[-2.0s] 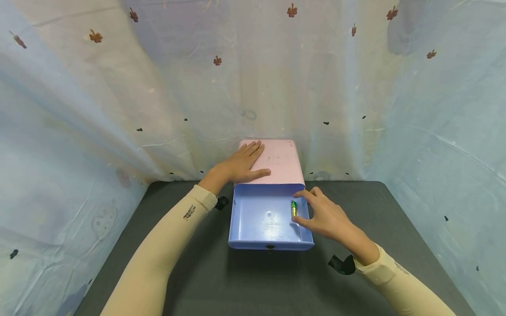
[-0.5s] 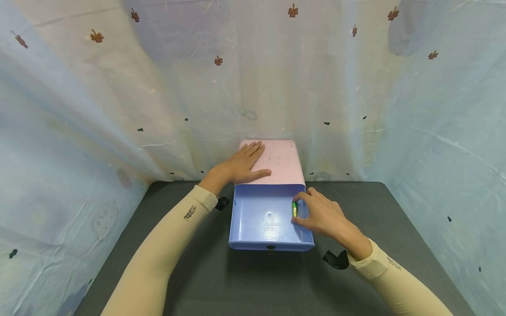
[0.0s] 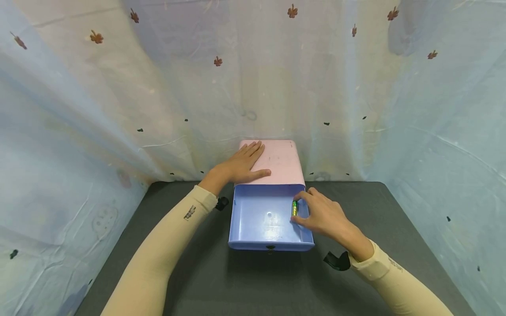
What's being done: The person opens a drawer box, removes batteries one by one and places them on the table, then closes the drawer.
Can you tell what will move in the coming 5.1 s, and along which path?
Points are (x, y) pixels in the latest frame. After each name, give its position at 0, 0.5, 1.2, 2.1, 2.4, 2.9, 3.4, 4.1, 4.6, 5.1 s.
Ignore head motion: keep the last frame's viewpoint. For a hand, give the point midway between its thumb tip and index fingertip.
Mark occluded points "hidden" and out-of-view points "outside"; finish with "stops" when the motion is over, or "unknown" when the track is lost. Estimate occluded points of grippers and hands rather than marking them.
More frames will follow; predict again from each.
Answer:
green battery: (295, 209) (295, 206) (299, 201) (308, 199) (312, 199) (319, 199) (324, 201) (327, 204) (327, 209) (327, 212)
right hand: (291, 212) (291, 209) (295, 205) (305, 202) (309, 203) (316, 203) (320, 204) (324, 207) (324, 211) (324, 213)

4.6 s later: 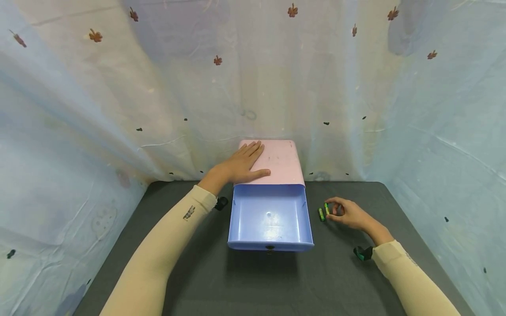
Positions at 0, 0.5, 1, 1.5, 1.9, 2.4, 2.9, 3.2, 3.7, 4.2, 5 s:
right hand: (324, 211) (324, 213) (322, 214) (322, 215) (324, 215) (326, 216) (325, 222) (323, 223) (323, 232) (321, 248) (298, 270)

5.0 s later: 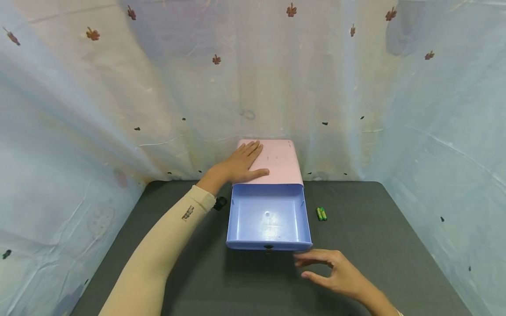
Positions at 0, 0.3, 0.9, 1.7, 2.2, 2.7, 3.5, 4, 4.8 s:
blue plastic drawer: (269, 218) (269, 218) (269, 218) (269, 218) (269, 217) (269, 217) (270, 214) (269, 209) (270, 203)
right hand: (297, 269) (285, 272) (278, 267) (268, 262) (266, 261) (267, 261) (270, 253) (269, 242) (267, 224)

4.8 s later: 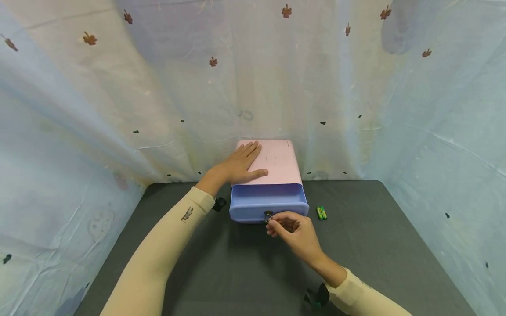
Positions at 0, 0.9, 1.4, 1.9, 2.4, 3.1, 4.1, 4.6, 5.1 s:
blue plastic drawer: (269, 203) (268, 197) (267, 194) (267, 191) stops
right hand: (266, 224) (265, 212) (264, 206) (264, 201) (264, 200) (264, 199) (265, 198) (264, 198) (266, 205)

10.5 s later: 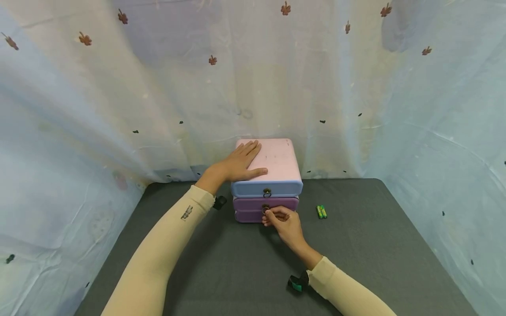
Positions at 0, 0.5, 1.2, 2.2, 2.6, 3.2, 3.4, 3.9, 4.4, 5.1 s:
purple plastic drawer: hidden (266, 206) (266, 210) (267, 213) (268, 213) (268, 217) (268, 218) (268, 220) (268, 222) (269, 225)

